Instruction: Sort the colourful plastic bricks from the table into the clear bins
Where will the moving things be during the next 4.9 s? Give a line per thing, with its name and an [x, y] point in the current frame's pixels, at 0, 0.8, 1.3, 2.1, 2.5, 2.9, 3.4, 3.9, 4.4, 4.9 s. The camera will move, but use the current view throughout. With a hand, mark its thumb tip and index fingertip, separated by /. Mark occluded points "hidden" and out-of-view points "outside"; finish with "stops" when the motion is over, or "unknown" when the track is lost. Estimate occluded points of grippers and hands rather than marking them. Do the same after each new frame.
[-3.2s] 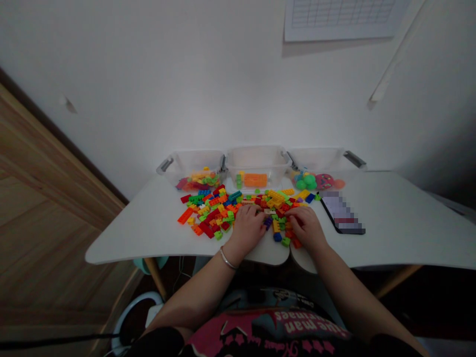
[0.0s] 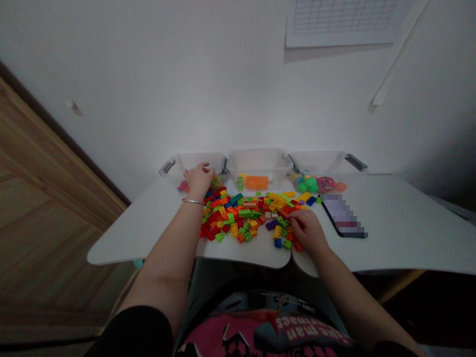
small lime green brick: hidden hidden hidden hidden hidden hidden [264, 196] [199, 159] [208, 169] hidden
left hand: [211, 169]/[208, 166] [272, 215]/[273, 210] [260, 212]/[258, 212] [270, 206]/[268, 204] [268, 204]/[269, 203] [268, 204]/[268, 202] [265, 200]/[262, 195] [203, 162]/[198, 159] [209, 169]/[206, 168] [211, 175]/[207, 168]

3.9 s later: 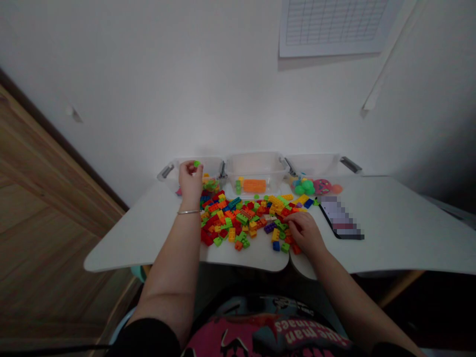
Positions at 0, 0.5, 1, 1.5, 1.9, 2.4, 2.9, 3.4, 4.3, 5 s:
small lime green brick: [196, 164] [206, 173] hidden hidden hidden hidden hidden hidden hidden hidden
long yellow brick: hidden hidden hidden [275, 201] [281, 198] [293, 198] [293, 198] [280, 204] [235, 191] [186, 172]
left hand: [201, 167]/[196, 163] [207, 173]/[204, 173] [209, 179]/[205, 172] [241, 224]/[238, 210] [242, 226]/[239, 210] [242, 226]/[239, 209] [242, 226]/[238, 209] [243, 222]/[242, 207] [233, 200]/[228, 194] [187, 174]/[184, 169]
right hand: [289, 222]/[284, 223] [290, 222]/[284, 223] [291, 220]/[285, 219] [279, 205]/[279, 200] [289, 201]/[289, 199] [298, 202]/[300, 200] [298, 204]/[300, 200] [282, 207]/[282, 201] [289, 213]/[287, 208] [297, 215]/[290, 214]

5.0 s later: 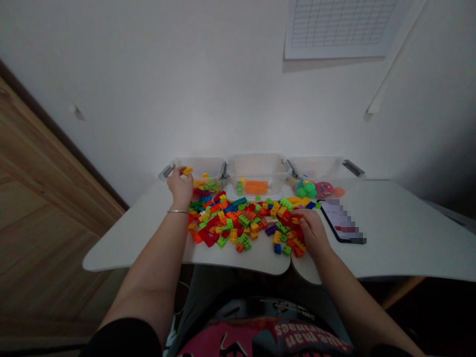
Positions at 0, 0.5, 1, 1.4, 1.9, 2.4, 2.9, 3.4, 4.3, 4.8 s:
small lime green brick: hidden hidden [269, 201] [269, 201] [269, 201] [270, 201] [272, 196] [262, 212] [190, 170] hidden
left hand: [189, 174]/[186, 168] [193, 175]/[194, 172] [242, 211]/[239, 197] [254, 229]/[250, 214] [254, 231]/[252, 215] [255, 231]/[251, 214] [254, 231]/[251, 214] [254, 223]/[256, 213] [192, 173]/[189, 170] [191, 173]/[191, 173]
right hand: [300, 217]/[292, 217] [298, 220]/[289, 218] [296, 220]/[290, 218] [290, 214]/[287, 210] [269, 202]/[268, 198] [270, 202]/[268, 199] [270, 200]/[271, 198] [265, 216]/[265, 217] [283, 216]/[281, 212] [286, 215]/[284, 211]

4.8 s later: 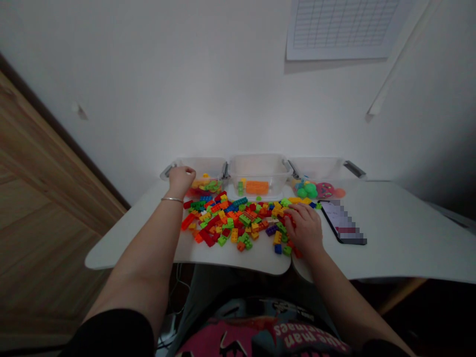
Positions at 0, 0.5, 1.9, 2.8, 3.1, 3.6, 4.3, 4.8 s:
small lime green square brick: [258, 198] [258, 198] hidden [258, 207] [258, 210] [205, 166] hidden hidden
left hand: [192, 173]/[193, 173] [194, 168]/[197, 166] [253, 234]/[255, 218] [249, 215]/[252, 207] [257, 214]/[260, 214] [206, 169]/[204, 164] [215, 171]/[210, 165] [212, 171]/[209, 165]
right hand: [286, 215]/[285, 212] [284, 216]/[281, 213] [265, 198]/[263, 198] [263, 207]/[262, 205] [260, 216]/[259, 217] [276, 218]/[272, 212] [279, 217]/[275, 209] [271, 205]/[270, 201]

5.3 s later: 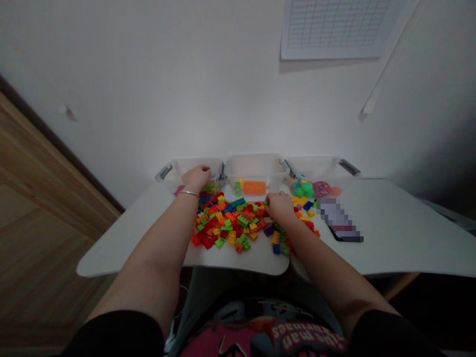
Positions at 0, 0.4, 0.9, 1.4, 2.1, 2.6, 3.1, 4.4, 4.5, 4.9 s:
small lime green brick: hidden [266, 204] [266, 205] [266, 204] [260, 206] [243, 203] [197, 165] hidden hidden hidden
left hand: [209, 171]/[208, 169] [208, 169]/[208, 168] [253, 216]/[253, 201] [264, 230]/[261, 211] [256, 209]/[260, 204] [245, 205]/[244, 198] [198, 167]/[196, 162] [244, 200]/[247, 194] [259, 216]/[263, 211] [281, 244]/[282, 229]
right hand: [268, 204]/[268, 201] [267, 204]/[267, 203] [267, 205]/[267, 203] [268, 204]/[267, 205] [262, 208]/[260, 207] [272, 212]/[271, 212] [296, 215]/[291, 215] [308, 211]/[297, 214] [303, 211]/[294, 215] [287, 214]/[288, 216]

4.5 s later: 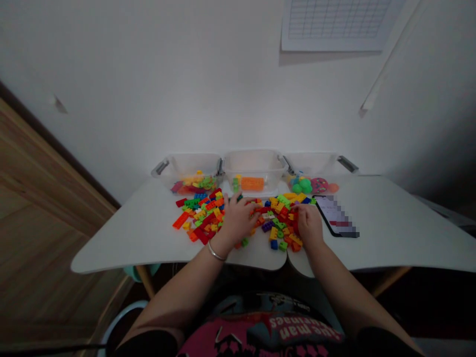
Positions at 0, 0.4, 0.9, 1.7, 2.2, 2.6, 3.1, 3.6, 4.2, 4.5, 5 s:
lime green brick: hidden hidden hidden hidden [278, 223] [274, 219] [276, 190] [266, 163] [271, 185] stops
left hand: [257, 212]/[260, 207] [278, 239]/[279, 225] [273, 232]/[274, 230] [283, 245]/[281, 236] [275, 227]/[273, 220] [269, 218]/[265, 217] [235, 212]/[230, 201] [229, 217]/[217, 202] [234, 220]/[221, 201] stops
right hand: [301, 207]/[292, 211] [285, 210]/[285, 212] [281, 220]/[279, 217] [283, 217]/[279, 217] [285, 218]/[280, 216] [269, 221]/[266, 215] [275, 194]/[277, 190] [267, 165]/[271, 165] [266, 165]/[267, 165] [254, 185]/[249, 183] [242, 202]/[233, 196]

